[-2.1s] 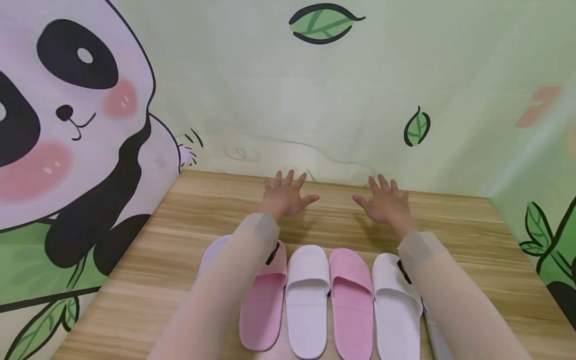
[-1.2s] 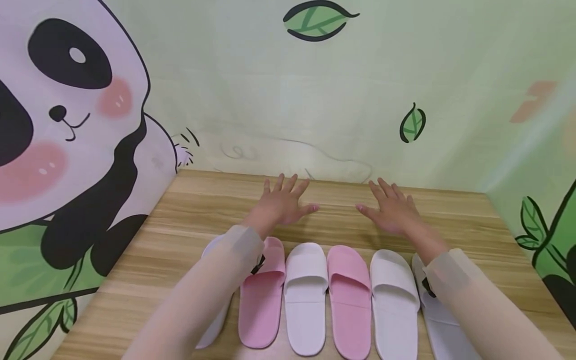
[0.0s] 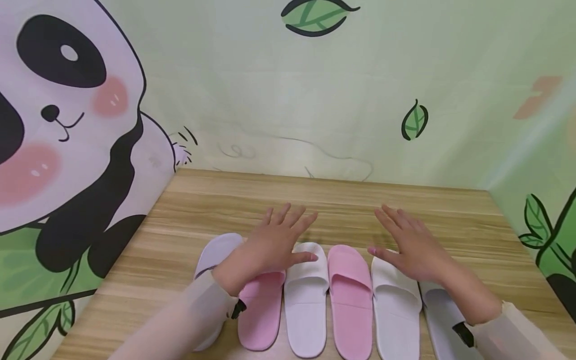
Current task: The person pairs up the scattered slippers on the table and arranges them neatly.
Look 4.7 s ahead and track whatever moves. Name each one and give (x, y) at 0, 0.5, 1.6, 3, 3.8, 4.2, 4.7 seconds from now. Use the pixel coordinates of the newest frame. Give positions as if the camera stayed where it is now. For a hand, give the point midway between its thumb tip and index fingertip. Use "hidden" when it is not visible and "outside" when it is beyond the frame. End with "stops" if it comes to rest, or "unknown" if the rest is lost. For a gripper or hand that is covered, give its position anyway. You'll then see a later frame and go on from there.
white slipper: (306, 299) (306, 299) (307, 298) (306, 284) (308, 270) (308, 263) (309, 256)
white slipper: (397, 306) (397, 306) (395, 305) (394, 296) (391, 283) (390, 277) (389, 270)
left hand: (312, 231) (314, 255) (315, 302) (312, 288) (312, 273) (312, 266) (313, 259)
right hand: (362, 226) (365, 250) (369, 303) (369, 297) (368, 284) (367, 277) (366, 271)

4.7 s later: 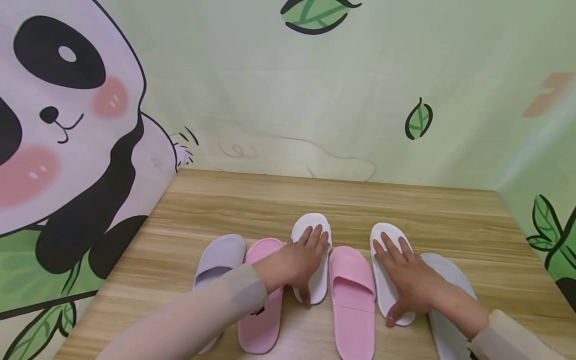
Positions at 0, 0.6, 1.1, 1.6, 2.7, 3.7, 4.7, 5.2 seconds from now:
white slipper: (311, 258) (312, 251) (313, 242) (314, 234) (316, 223) (317, 217) (321, 214) (322, 213)
white slipper: (392, 273) (391, 265) (389, 256) (387, 248) (385, 235) (380, 223) (372, 216) (367, 216)
left hand: (314, 261) (315, 254) (316, 244) (317, 236) (318, 225) (319, 219) (323, 216) unknown
right hand: (368, 273) (366, 264) (365, 256) (364, 248) (364, 235) (358, 223) (350, 217) (346, 216)

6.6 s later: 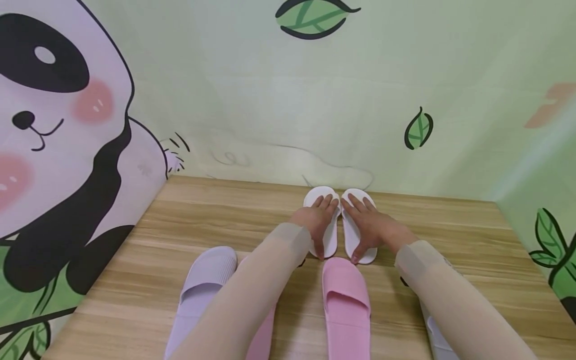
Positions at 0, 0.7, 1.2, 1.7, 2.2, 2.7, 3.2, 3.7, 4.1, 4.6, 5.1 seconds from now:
pink slipper: (264, 321) (264, 321) (264, 321) (264, 321) (264, 321) (264, 321) (264, 321) (264, 321) (264, 321) (264, 321) (250, 317)
left hand: (324, 224) (323, 223) (323, 223) (323, 223) (324, 222) (326, 217) (318, 214) (305, 230) (288, 252) (274, 277) (266, 309)
right hand: (338, 225) (341, 225) (340, 225) (339, 225) (339, 223) (338, 212) (338, 210) (340, 229) (336, 256) (331, 282) (328, 302)

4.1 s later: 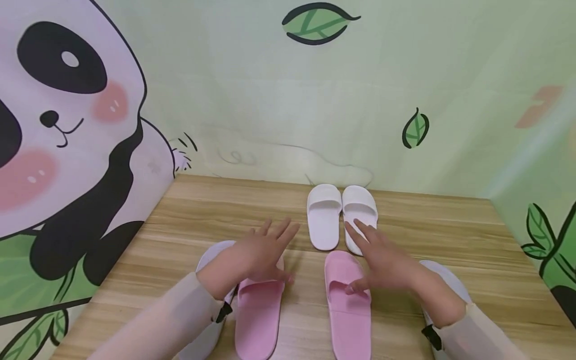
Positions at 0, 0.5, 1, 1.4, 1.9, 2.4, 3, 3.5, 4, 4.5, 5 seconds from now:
pink slipper: (259, 303) (259, 303) (260, 298) (261, 297) (262, 298) (261, 297) (261, 297) (259, 296) (257, 292) (254, 286) (252, 281)
pink slipper: (348, 306) (348, 306) (348, 306) (347, 306) (341, 306) (336, 306) (317, 306) (303, 306) (298, 302) (294, 296) (291, 289)
left hand: (292, 245) (279, 269) (272, 298) (271, 301) (271, 301) (271, 301) (269, 299) (268, 300) (266, 295) unknown
right hand: (338, 248) (333, 273) (330, 292) (328, 295) unknown

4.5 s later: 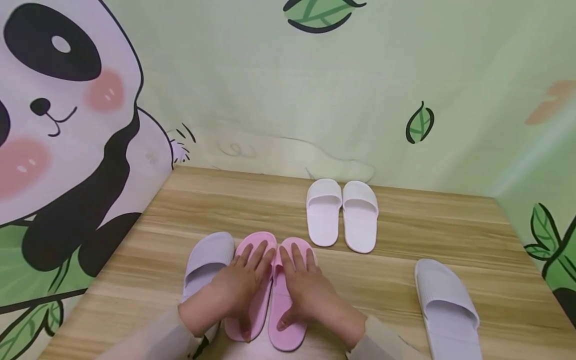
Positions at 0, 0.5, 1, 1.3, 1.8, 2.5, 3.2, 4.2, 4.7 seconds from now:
pink slipper: (250, 284) (248, 278) (246, 270) (245, 265) (245, 256) (245, 242) (249, 228) (253, 215) (254, 211)
pink slipper: (292, 292) (288, 284) (286, 277) (285, 271) (283, 263) (282, 247) hidden (285, 219) (286, 214)

